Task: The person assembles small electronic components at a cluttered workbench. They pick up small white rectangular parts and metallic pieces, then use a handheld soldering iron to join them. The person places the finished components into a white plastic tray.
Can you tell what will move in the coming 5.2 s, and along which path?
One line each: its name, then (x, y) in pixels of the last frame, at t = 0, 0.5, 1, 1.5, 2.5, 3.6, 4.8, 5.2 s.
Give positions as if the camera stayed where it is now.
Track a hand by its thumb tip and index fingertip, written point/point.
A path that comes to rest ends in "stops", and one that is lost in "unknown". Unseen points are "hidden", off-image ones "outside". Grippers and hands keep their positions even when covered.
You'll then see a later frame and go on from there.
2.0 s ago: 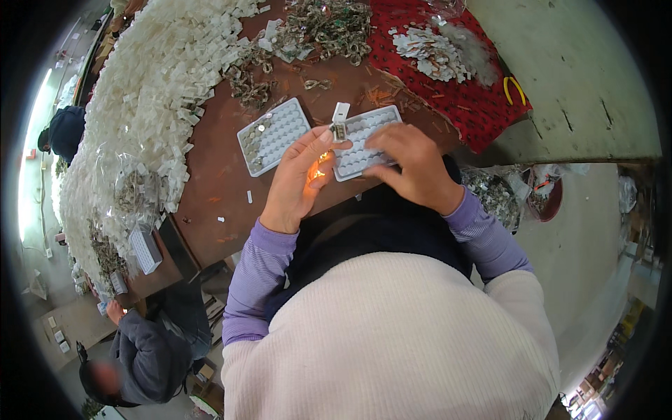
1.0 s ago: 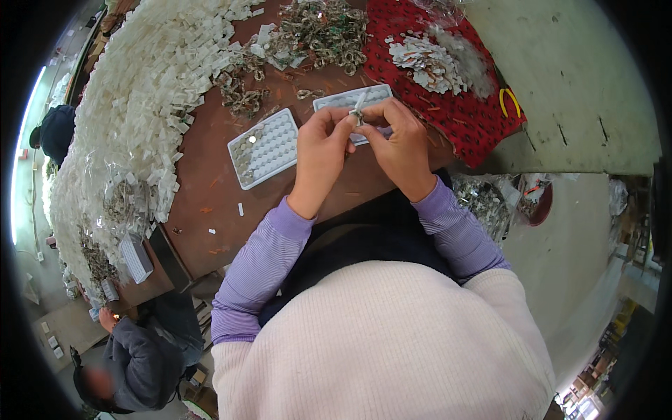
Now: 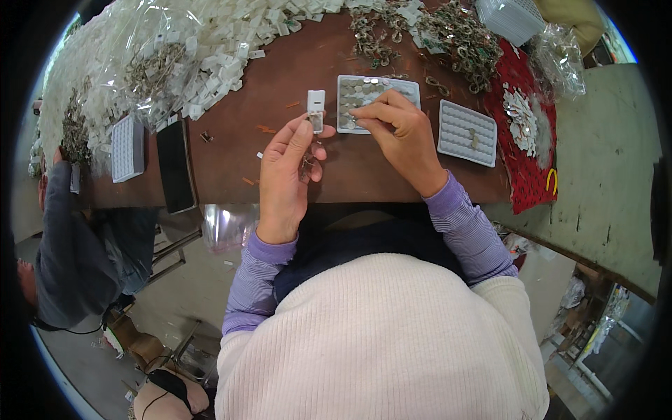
white battery case with LED string: (316, 118) (320, 116) (322, 114) (320, 113) (305, 114) (379, 145) (464, 148) (467, 140)
left hand: (301, 121)/(319, 113) (307, 122)/(322, 113) (313, 121)/(325, 110) (313, 120)/(320, 107) (305, 124)/(315, 114) (364, 141)/(382, 140) (456, 133)/(461, 141) (465, 128)/(465, 132)
right hand: (363, 121)/(357, 113) (367, 122)/(366, 118) (376, 114)/(373, 108) (350, 126)/(352, 120) (355, 117)/(348, 107) (397, 137)/(400, 128) (473, 161)/(484, 157) (515, 154)/(515, 145)

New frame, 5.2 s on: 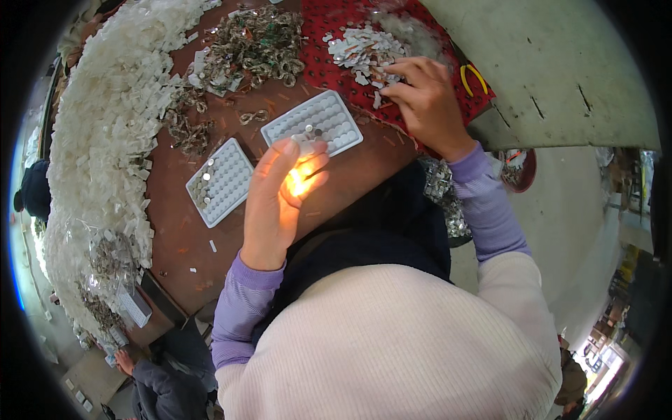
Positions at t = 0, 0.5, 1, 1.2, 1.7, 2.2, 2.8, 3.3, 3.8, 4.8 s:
white battery case with LED string: (303, 147) (299, 159) (328, 161) (321, 160) (288, 165) (320, 164) (320, 171) (323, 167) (314, 182) hidden
small white pull tab: hidden hidden hidden hidden hidden hidden hidden (391, 110) (325, 183) hidden
left hand: (285, 144)/(300, 138) (285, 160)/(300, 145) (313, 158)/(328, 147) (307, 158)/(323, 147) (272, 164)/(290, 151) (302, 164)/(320, 151) (305, 169)/(323, 158) (307, 166)/(325, 153) (304, 178)/(319, 171) (223, 180)/(238, 167)
right hand: (396, 92)/(388, 85) (380, 110)/(381, 99) (411, 91)/(413, 85) (389, 59)/(394, 56) outside (386, 106)/(388, 99) (428, 101)/(430, 96) (396, 114)/(402, 112) (335, 181)/(336, 182) (252, 106)/(255, 99)

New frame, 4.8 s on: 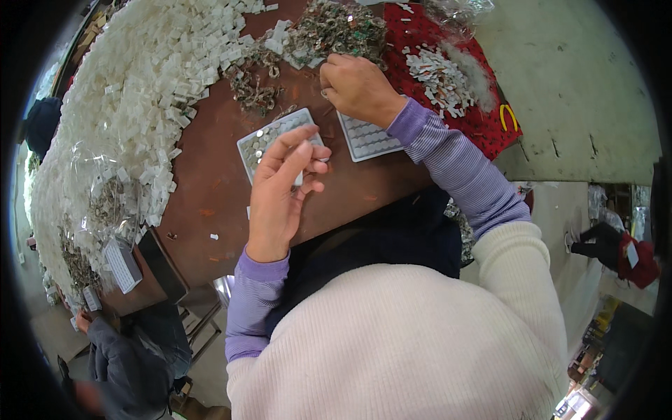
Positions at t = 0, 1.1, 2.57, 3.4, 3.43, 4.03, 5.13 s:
coiled LED wire bundle: hidden hidden (300, 211) (341, 224) (337, 224) (340, 193) (238, 196)
white hinged battery case: hidden hidden (216, 142) (295, 170) (296, 172) (283, 175) (220, 176)
white plastic battery case: hidden hidden hidden (266, 211) (265, 212) hidden (237, 219)
left hand: (296, 142)/(311, 136) (312, 162)/(315, 161) (202, 151)/(205, 135) (304, 189)/(289, 178) (305, 192)/(289, 181) (293, 185)/(290, 185) (214, 190)/(223, 174)
right hand: (324, 88)/(328, 82) (339, 184)/(340, 171) (289, 191)/(289, 190) (315, 188)/(318, 188) (314, 192)/(317, 191) (324, 191)/(328, 191) (264, 161)/(262, 154)

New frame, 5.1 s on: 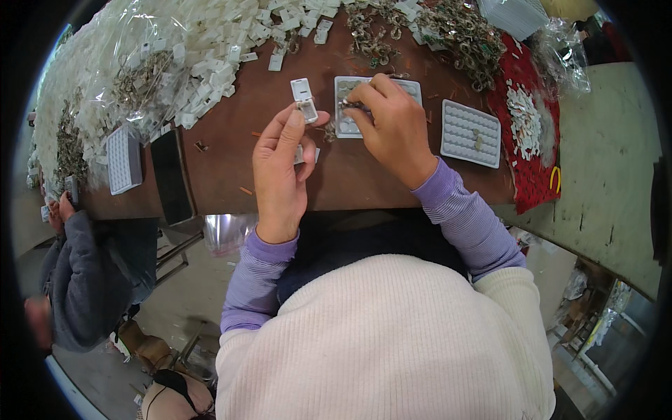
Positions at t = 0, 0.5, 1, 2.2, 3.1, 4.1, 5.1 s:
coiled LED wire bundle: (327, 131) (333, 145) (342, 162) hidden (437, 197) (471, 200) (469, 189)
white hinged battery case: (304, 101) (320, 110) (375, 130) (458, 156) (447, 167) (484, 173) (469, 167)
white plastic battery case: (302, 155) (307, 164) hidden hidden (407, 183) (453, 189) (441, 184)
left hand: (293, 113)/(307, 101) (311, 123)/(320, 108) (371, 155)/(368, 131) (453, 177)/(451, 158) (433, 162)/(441, 163) (480, 164)/(478, 174) (470, 165)/(471, 160)
right hand: (354, 110)/(356, 102) (352, 122)/(357, 114) (384, 144)/(380, 138) (459, 165)/(473, 162) (459, 165)/(467, 160) (479, 186)/(496, 188) (527, 159)/(528, 154)

